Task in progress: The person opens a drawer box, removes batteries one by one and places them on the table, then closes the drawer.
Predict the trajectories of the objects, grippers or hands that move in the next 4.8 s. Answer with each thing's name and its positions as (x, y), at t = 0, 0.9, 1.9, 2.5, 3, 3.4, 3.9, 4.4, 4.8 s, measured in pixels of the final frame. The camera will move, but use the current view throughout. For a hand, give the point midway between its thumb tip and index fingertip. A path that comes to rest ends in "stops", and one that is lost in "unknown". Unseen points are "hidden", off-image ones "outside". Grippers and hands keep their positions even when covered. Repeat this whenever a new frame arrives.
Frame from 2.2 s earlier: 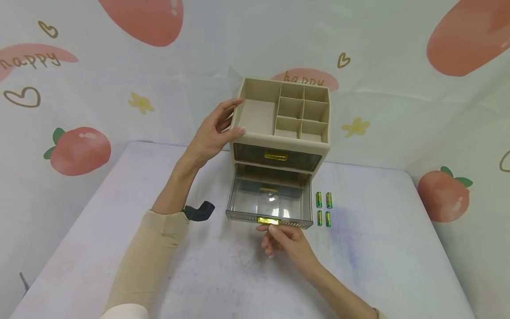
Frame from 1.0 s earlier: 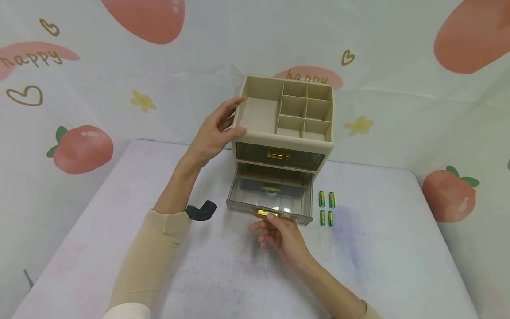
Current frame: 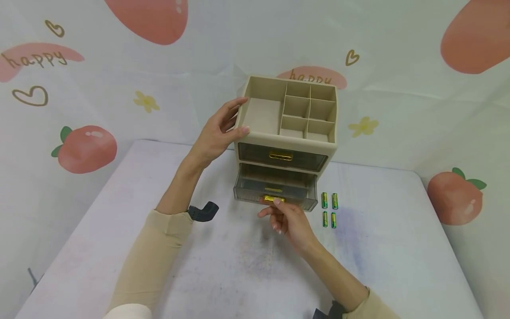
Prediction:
translucent drawer with gold handle: (276, 191) (277, 184) (277, 177) stops
right hand: (263, 202) (266, 192) (269, 181) (268, 178) (268, 178) (270, 183) (269, 189) (270, 192) (270, 195)

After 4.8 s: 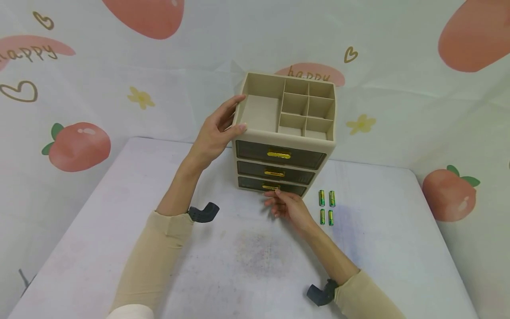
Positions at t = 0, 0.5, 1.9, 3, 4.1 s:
translucent drawer with gold handle: (272, 186) (272, 186) (271, 186) (272, 191) (271, 203)
right hand: (268, 194) (269, 192) (268, 190) (268, 200) (267, 221)

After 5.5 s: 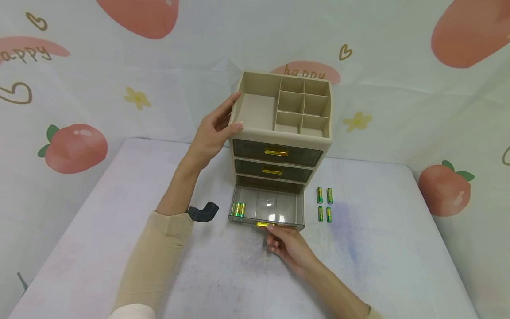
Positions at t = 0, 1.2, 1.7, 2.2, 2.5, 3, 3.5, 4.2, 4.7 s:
right hand: (262, 232) (255, 238) (258, 225) (255, 214) (251, 209) (247, 204) (243, 208) (242, 211) (240, 212)

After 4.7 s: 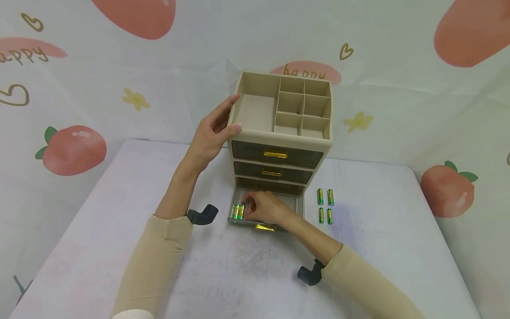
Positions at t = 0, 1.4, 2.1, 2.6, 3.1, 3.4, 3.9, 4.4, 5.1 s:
green and gold battery: (241, 212) (242, 209) (243, 206) (242, 206) (247, 205) (250, 206) (261, 207) (276, 213) (298, 220)
right hand: (240, 214) (239, 213) (239, 209) (239, 208) (244, 207) (247, 208) (258, 210) (273, 217) (295, 224)

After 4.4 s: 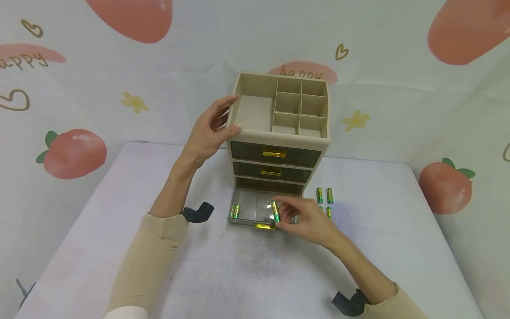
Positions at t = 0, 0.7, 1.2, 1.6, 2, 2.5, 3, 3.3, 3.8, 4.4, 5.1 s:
green and gold battery: (276, 212) (297, 218) (307, 221) (316, 224) (321, 228) (325, 234) (324, 237) (324, 236) (322, 236) (322, 236) (322, 240)
right hand: (272, 215) (294, 222) (305, 224) (315, 229) (320, 232) (327, 237) (323, 240) (322, 239) (322, 240) (321, 239) (325, 235)

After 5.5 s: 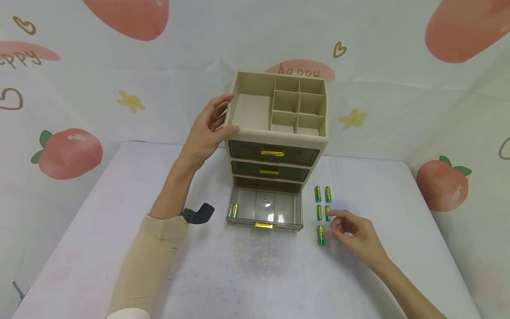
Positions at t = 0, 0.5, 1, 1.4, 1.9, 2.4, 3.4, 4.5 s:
right hand: (326, 226) (314, 220) (291, 214) (279, 209) (262, 207) (251, 205) (237, 211) (232, 214)

